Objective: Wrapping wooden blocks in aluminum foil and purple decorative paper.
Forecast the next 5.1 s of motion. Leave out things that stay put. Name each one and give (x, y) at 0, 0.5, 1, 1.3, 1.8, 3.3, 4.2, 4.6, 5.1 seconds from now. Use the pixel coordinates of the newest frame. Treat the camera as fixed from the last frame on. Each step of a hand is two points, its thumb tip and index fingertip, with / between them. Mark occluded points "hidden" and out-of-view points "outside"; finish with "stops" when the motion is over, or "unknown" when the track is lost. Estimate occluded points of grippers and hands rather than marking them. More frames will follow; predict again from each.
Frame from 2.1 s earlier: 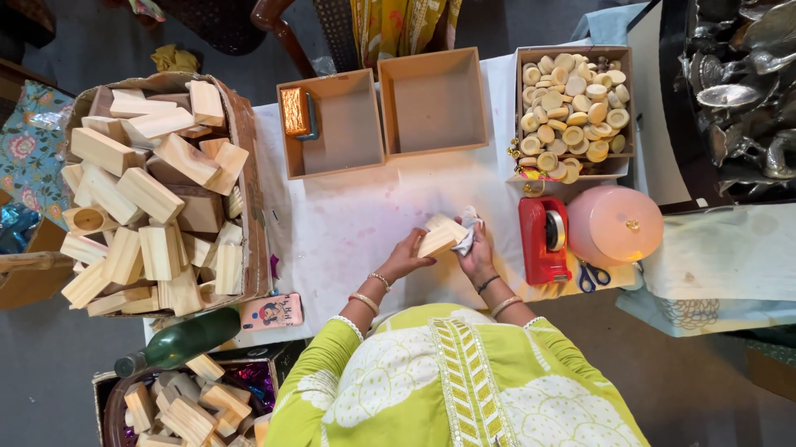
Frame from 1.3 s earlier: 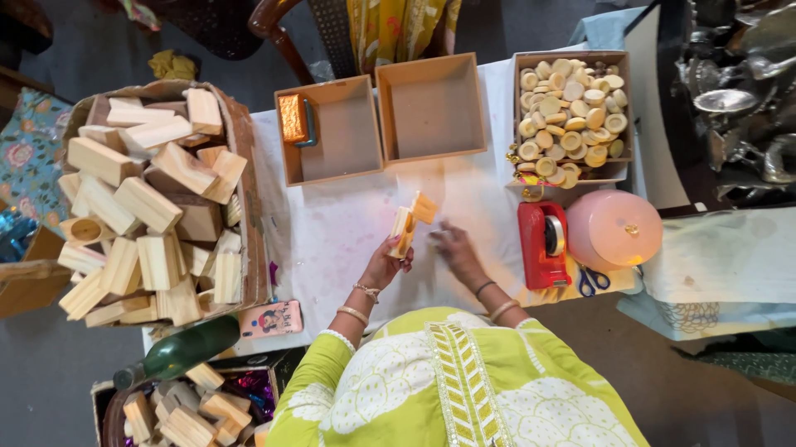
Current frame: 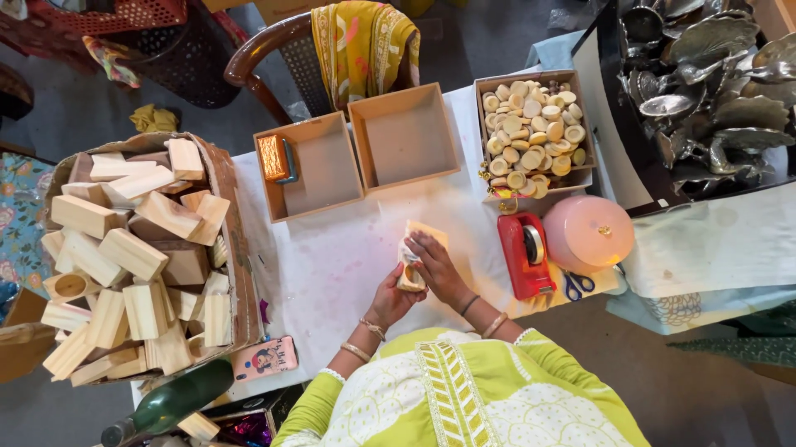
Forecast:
wooden block box with swivel lid: (414, 263) (423, 253) (414, 254) (409, 265) (425, 273) (415, 234) (418, 242) stops
white wiping cloth: (409, 252) (413, 250) (419, 260) (410, 257) (442, 253) (469, 250) (470, 261) stops
small round wooden cap: hidden hidden hidden hidden hidden hidden hidden (482, 234) (414, 259)
left hand: (400, 262)/(420, 267) (407, 262)/(425, 262) (396, 255)/(417, 262) (396, 262)/(412, 259) (415, 267)/(429, 260) (416, 243)/(419, 243) (411, 286)/(402, 259) stops
right hand: (415, 262)/(407, 241) (419, 269)/(413, 255) (437, 272)/(427, 264) (416, 265)/(404, 255) (436, 225)/(439, 240) (458, 263)/(462, 243) (517, 221)/(518, 217) (483, 238)/(485, 231) (428, 266)/(415, 258)

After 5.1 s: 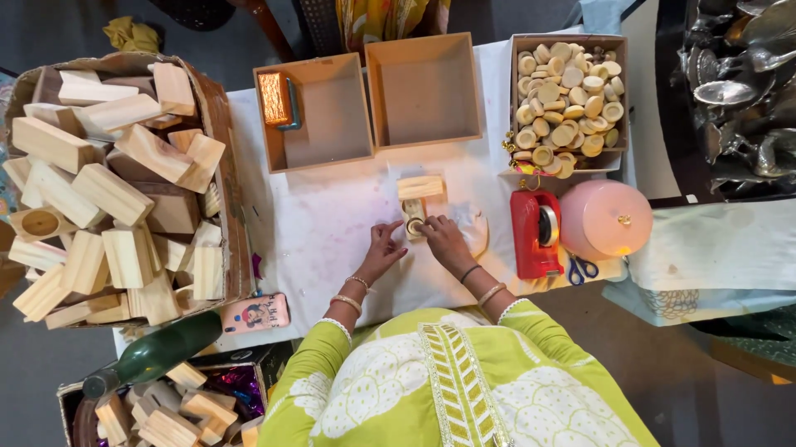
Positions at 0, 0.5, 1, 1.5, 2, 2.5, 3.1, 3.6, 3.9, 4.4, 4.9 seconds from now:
small round wooden cap: hidden hidden (544, 154) (428, 211) (415, 209) (416, 210) hidden hidden hidden hidden hidden
purple and silver foil sheet: hidden hidden hidden hidden hidden hidden hidden hidden hidden (244, 351) (249, 366)
left hand: (406, 251)/(401, 221) (409, 252)/(411, 228) (409, 251)/(410, 228) (409, 253)/(412, 232) (411, 254)/(411, 229) (411, 258)/(410, 227) (413, 259)/(408, 225) (422, 262)/(407, 224) (394, 278)/(385, 245) (277, 355)/(268, 348) (256, 375)/(255, 378)
right hand: (429, 235)/(417, 227) (522, 198)/(518, 190) (550, 154)/(556, 151) (435, 210)/(437, 207) (436, 212)/(427, 208) (430, 210)/(434, 174) (413, 244)/(431, 205) (426, 249)/(430, 223) (443, 258)/(438, 240) (448, 255)/(441, 237) (444, 248)/(438, 232)

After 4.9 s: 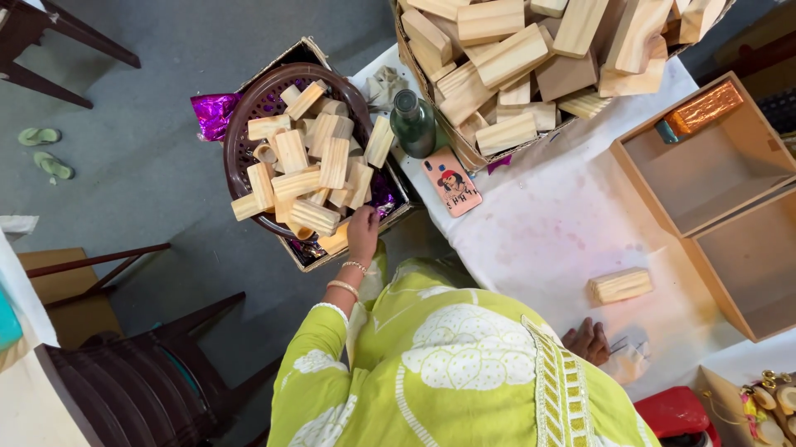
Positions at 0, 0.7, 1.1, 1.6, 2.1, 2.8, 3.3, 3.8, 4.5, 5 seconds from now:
purple and silver foil sheet: (381, 202) (443, 248) (494, 258) (534, 269) (555, 297) (606, 271) (560, 296) stops
left hand: (377, 213)/(373, 212) (454, 267)/(456, 260) (493, 259)/(492, 215) (524, 226)/(517, 236) (595, 300)/(597, 291) (598, 282)/(594, 276) (590, 278)/(587, 278) (590, 276)/(584, 274) (599, 280)/(594, 274) (590, 271)/(588, 274)
right hand: (575, 330)/(591, 319) (523, 282)/(541, 255) (508, 242)/(505, 239) (576, 284)/(577, 279) (586, 305)/(598, 304) (596, 296)/(630, 293) (611, 297)/(613, 292) (601, 299)/(604, 299) (635, 314)/(627, 314) (594, 297)/(612, 280)

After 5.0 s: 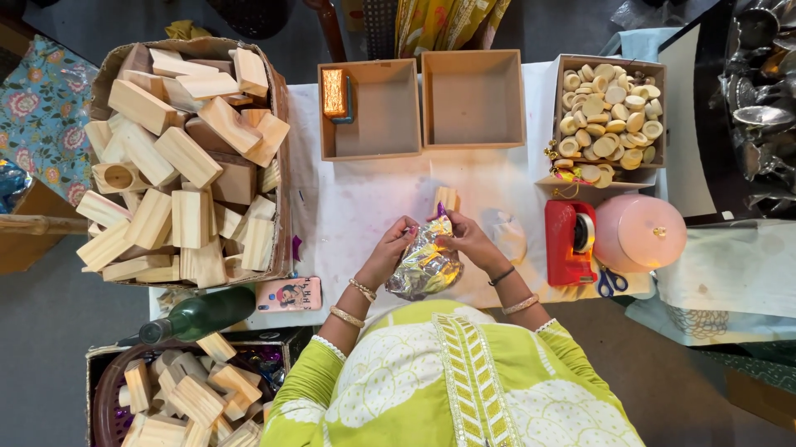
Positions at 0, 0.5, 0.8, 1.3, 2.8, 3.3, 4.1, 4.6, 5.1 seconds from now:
purple and silver foil sheet: (424, 261) (427, 255) (425, 245) (418, 239) stops
left hand: (415, 230)/(418, 233) (403, 239)/(400, 232) (385, 229)/(380, 223) (439, 262)/(444, 226) (439, 271)/(442, 229) (439, 272)/(442, 228) (435, 272)/(443, 223) stops
right hand: (438, 238)/(434, 217) (459, 223)/(465, 212) (457, 221)/(463, 218) (454, 225)/(461, 227) (463, 211)/(466, 208) (477, 209)/(479, 208) (459, 239)/(457, 233) (449, 244)/(452, 237) (480, 239)/(475, 234)

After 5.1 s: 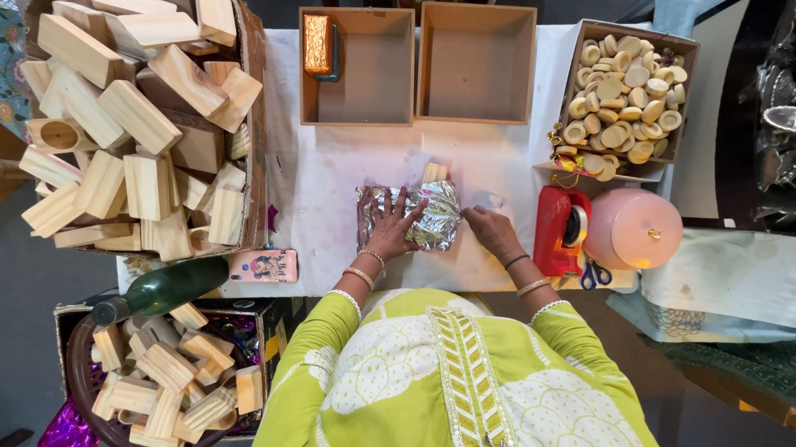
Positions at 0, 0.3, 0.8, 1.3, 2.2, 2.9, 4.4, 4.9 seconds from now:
wooden block box with swivel lid: (435, 174) (435, 174) hidden hidden (417, 181) (474, 193) (424, 201) (429, 202)
purple and silver foil sheet: (408, 217) (408, 214) (401, 204) (392, 199) (376, 201) (421, 194) (428, 199) (431, 199)
left hand: (419, 254)/(427, 201) (421, 253)/(421, 200) (377, 239)/(356, 209) (406, 255)/(410, 218) (408, 237)/(405, 207) (444, 233)/(440, 202) (419, 268)/(430, 239) (405, 244)/(407, 237)
right hand: (467, 221)/(462, 216) (440, 222)/(455, 200) (454, 192)/(459, 177) (453, 161)/(459, 153) (405, 198)/(427, 152) (468, 205)/(484, 184) (438, 214)/(430, 186) (437, 224)/(442, 201)

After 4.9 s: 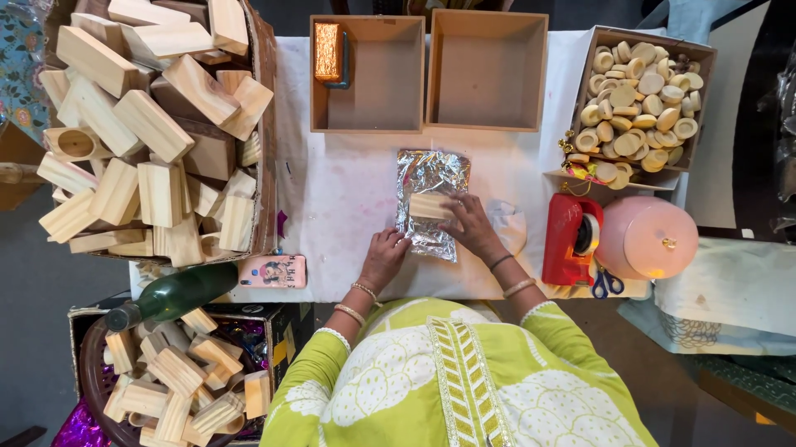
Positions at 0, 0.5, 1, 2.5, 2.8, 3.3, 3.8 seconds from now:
purple and silver foil sheet: (432, 202) (433, 195) (434, 186) stops
left hand: (406, 248)/(408, 241) (409, 220)/(411, 213) (413, 193)/(409, 182) (432, 217)/(436, 189) (427, 217)/(433, 188) (428, 214)/(434, 188) (427, 213)/(430, 193)
right hand: (439, 228)/(442, 204) (459, 252)/(453, 229) (458, 205)/(460, 201) (455, 187)/(460, 180) (462, 186)/(466, 181) (473, 180)/(472, 176) (443, 221)/(447, 195)

